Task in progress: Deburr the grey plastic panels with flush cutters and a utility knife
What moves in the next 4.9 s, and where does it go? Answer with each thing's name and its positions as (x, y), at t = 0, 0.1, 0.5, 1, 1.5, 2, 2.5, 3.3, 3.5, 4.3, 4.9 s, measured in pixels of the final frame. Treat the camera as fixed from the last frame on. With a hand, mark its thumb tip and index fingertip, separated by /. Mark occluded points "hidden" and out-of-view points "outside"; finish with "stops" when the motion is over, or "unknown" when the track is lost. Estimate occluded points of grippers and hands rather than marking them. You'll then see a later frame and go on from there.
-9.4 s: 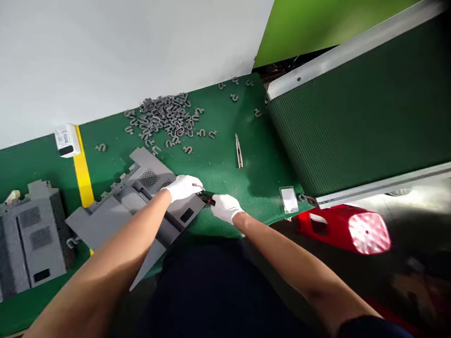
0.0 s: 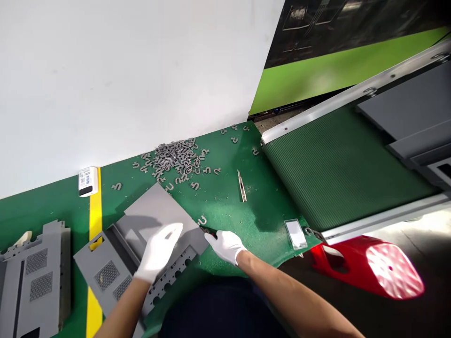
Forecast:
grey plastic panel: (137, 255) (138, 254) (144, 250) (144, 249) (144, 249) (142, 250) (142, 251) (142, 250) (142, 251) (141, 250) (149, 252)
left hand: (180, 233)/(183, 231) (194, 213)/(198, 214) (207, 217)/(202, 225) (206, 216)/(202, 225) (206, 216)/(201, 226) (207, 216)/(201, 225) (206, 216)/(201, 225) (207, 215)/(201, 224) (205, 214)/(200, 224) (207, 214)/(200, 222) (163, 171)/(159, 176)
right hand: (207, 234)/(215, 243) (205, 233)/(213, 242) (205, 232)/(214, 241) (205, 232)/(214, 241) (204, 232)/(212, 242) (202, 231)/(212, 239) (203, 231)/(213, 241) (203, 235)/(212, 239) (201, 230)/(212, 238) (201, 227)/(210, 235) (214, 232)/(213, 236)

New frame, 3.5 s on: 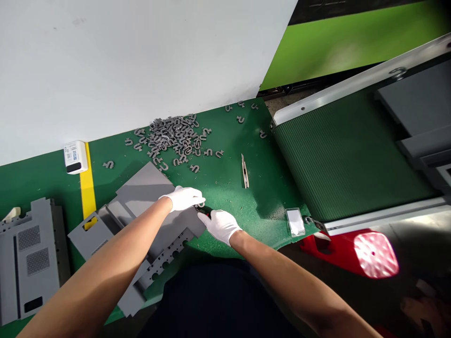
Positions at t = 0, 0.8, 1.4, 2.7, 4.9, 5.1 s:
grey plastic panel: (136, 234) (135, 233) (145, 234) (146, 258) stops
red and black flush cutters: (204, 211) (204, 209) (218, 215) (181, 203) stops
left hand: (205, 199)/(199, 208) (206, 199)/(199, 206) (157, 149)/(153, 155) (177, 187)/(176, 194) stops
right hand: (200, 214)/(210, 222) (199, 211)/(208, 219) (213, 217)/(212, 220) (176, 205)/(183, 211) (175, 203)/(188, 209) (177, 202)/(188, 209)

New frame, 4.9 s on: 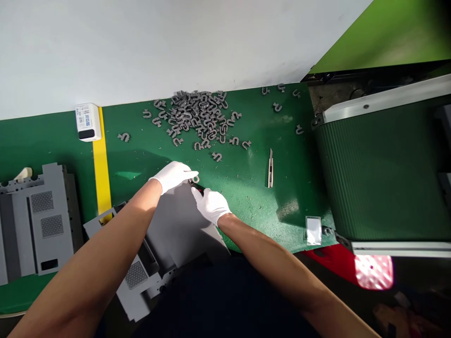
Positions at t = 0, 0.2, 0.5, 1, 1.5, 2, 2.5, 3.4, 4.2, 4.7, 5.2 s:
grey plastic panel: (159, 242) (158, 244) (158, 244) (158, 244) (159, 240) (159, 258) (159, 306) outside outside outside outside
red and black flush cutters: (198, 189) (199, 188) (198, 188) (197, 187) (242, 200) (258, 218) stops
utility knife: (271, 169) (271, 169) (271, 169) (271, 169) (271, 169) (271, 168) (267, 165) (73, 213) (87, 218) (83, 236) (76, 241)
left hand: (198, 174)/(190, 182) (199, 174)/(191, 181) (198, 174)/(193, 181) (199, 177)/(196, 182) (183, 157)/(176, 166) unknown
right hand: (193, 190)/(203, 198) (194, 190)/(203, 197) (193, 187)/(202, 197) (192, 188)/(202, 196) (239, 197)/(239, 208) (269, 180)/(275, 177) (259, 162)/(257, 168) (74, 199)/(160, 207) (70, 214)/(164, 205) (75, 224)/(168, 214) (70, 229)/(173, 221)

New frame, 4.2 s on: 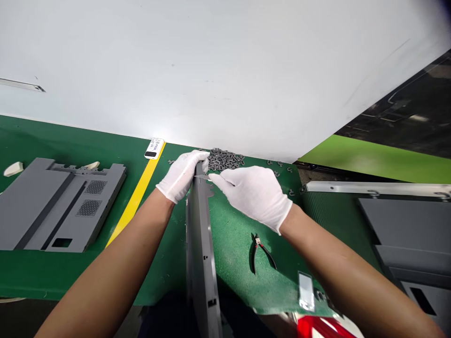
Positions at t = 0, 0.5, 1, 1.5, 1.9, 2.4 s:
grey plastic panel: (202, 252) (202, 252) (202, 252) (202, 252) (200, 251) (201, 262)
utility knife: (217, 179) (216, 183) (218, 183) (218, 183) (227, 167) (259, 234)
right hand: (210, 177)/(228, 191) (211, 180)/(230, 194) (211, 181)/(233, 196) (213, 180)/(234, 195) (231, 163)/(233, 189) (253, 229)/(248, 245)

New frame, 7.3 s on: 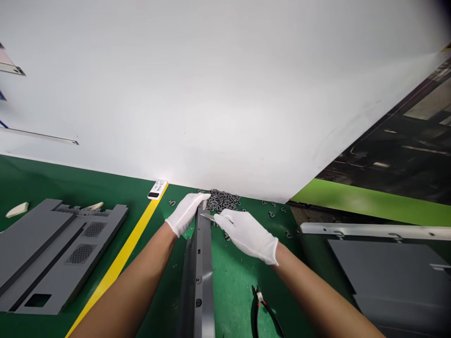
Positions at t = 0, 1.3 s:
grey plastic panel: (199, 277) (197, 286)

